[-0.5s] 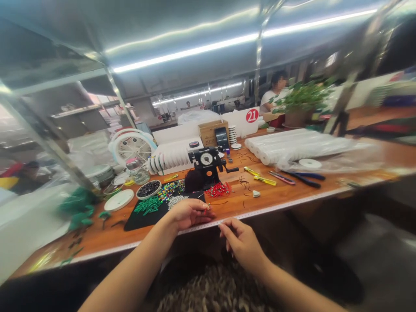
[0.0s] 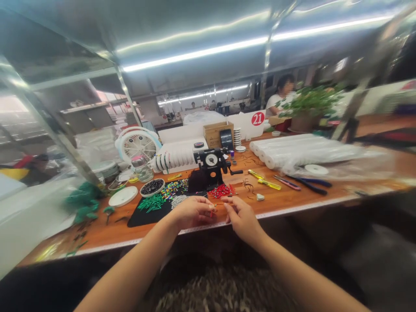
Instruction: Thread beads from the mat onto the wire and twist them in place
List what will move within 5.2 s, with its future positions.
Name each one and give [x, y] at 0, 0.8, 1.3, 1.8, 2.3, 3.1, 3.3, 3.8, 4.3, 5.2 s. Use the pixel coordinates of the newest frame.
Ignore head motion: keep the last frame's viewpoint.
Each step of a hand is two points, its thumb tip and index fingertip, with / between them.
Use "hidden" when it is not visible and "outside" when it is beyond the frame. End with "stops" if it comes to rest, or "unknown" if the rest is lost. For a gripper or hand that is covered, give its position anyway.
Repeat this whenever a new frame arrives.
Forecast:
thin wire with beads: [215, 206] [215, 205] [217, 202] [214, 204] [214, 205] [215, 205] [215, 205] [215, 205] [215, 204] [203, 204]
left hand: [218, 210]/[213, 209] [216, 208]/[216, 213] [218, 204]/[217, 210] [215, 206]/[212, 206] [217, 207]/[213, 206] [217, 208]/[214, 207] [217, 208]/[214, 207] [215, 207]/[214, 207] [215, 207]/[214, 207] [205, 210]/[204, 212]
right hand: [225, 203]/[221, 203] [218, 204]/[214, 209] [217, 201]/[215, 207] [217, 201]/[213, 208] [217, 204]/[212, 208] [216, 204]/[212, 208] [216, 204]/[212, 207] [216, 203]/[213, 207] [216, 203]/[213, 207] [209, 213]/[203, 213]

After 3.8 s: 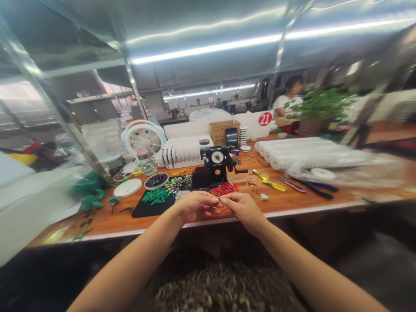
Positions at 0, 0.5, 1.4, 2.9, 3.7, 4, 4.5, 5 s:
thin wire with beads: [219, 200] [219, 199] [208, 199] [208, 204] [209, 203] [202, 193] [205, 191] [205, 199]
left hand: [220, 202]/[218, 202] [220, 202]/[218, 202] [209, 205]/[208, 207] [210, 199]/[208, 203] [208, 200]/[208, 204] [204, 198]/[210, 202] [205, 198]/[206, 202] [203, 199]/[203, 202]
right hand: [221, 199]/[216, 203] [220, 199]/[217, 203] [213, 208]/[206, 207] [209, 207]/[209, 209] [214, 206]/[210, 210] [210, 196]/[203, 198] [208, 185]/[208, 187] [209, 205]/[204, 209]

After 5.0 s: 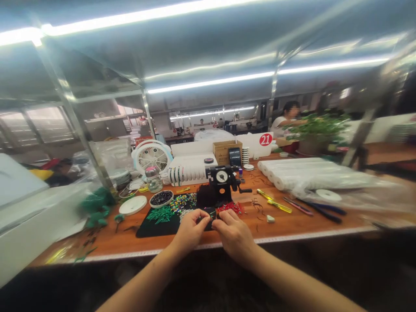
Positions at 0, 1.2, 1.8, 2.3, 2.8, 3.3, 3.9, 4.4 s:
thin wire with beads: [213, 218] [211, 211] [209, 219] [211, 209] [208, 217] [206, 207] [213, 207] [213, 213]
left hand: [211, 218]/[210, 222] [207, 217]/[212, 219] [209, 215]/[208, 218] [207, 217]/[212, 217] [207, 213]/[206, 216] [208, 215]/[213, 219] [208, 215]/[217, 215] [210, 213]/[214, 216]
right hand: [217, 225]/[212, 229] [212, 205]/[208, 210] [209, 224]/[208, 229] [210, 204]/[208, 209] [207, 222]/[209, 226] [213, 212]/[205, 212] [212, 204]/[213, 209] [215, 213]/[215, 215]

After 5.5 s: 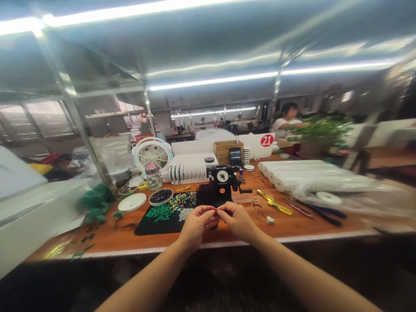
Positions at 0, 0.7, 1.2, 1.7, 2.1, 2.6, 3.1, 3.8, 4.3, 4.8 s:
left hand: [216, 212]/[213, 210] [216, 211]/[213, 213] [214, 212]/[214, 210] [219, 217]/[219, 219] [212, 217]/[212, 219] [213, 214]/[212, 218] [217, 207]/[215, 211] [217, 214]/[215, 214] [209, 218]/[216, 206] [218, 219]/[222, 222]
right hand: [218, 212]/[216, 215] [218, 217]/[216, 221] [221, 218]/[220, 221] [221, 216]/[220, 220] [219, 216]/[217, 224] [221, 216]/[221, 224] [220, 218]/[220, 225] [220, 216]/[223, 222] [218, 216]/[219, 221] [217, 218]/[219, 223]

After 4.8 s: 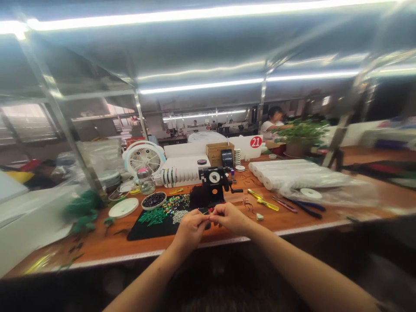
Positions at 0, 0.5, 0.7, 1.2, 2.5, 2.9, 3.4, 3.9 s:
right hand: [210, 218]/[212, 223] [210, 219]/[211, 224] [211, 217]/[212, 223] [211, 217]/[203, 218] [208, 217]/[204, 219] [211, 215]/[209, 218] [214, 208]/[214, 208] [211, 210]/[211, 213]

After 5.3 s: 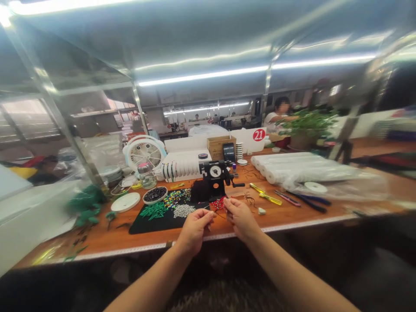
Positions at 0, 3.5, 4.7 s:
thin wire with beads: [218, 213] [213, 231] [205, 250]
left hand: [217, 214]/[214, 217] [207, 229]/[202, 227] [203, 238]/[203, 242]
right hand: [224, 197]/[228, 209] [217, 228]/[207, 239] [206, 261]/[215, 266]

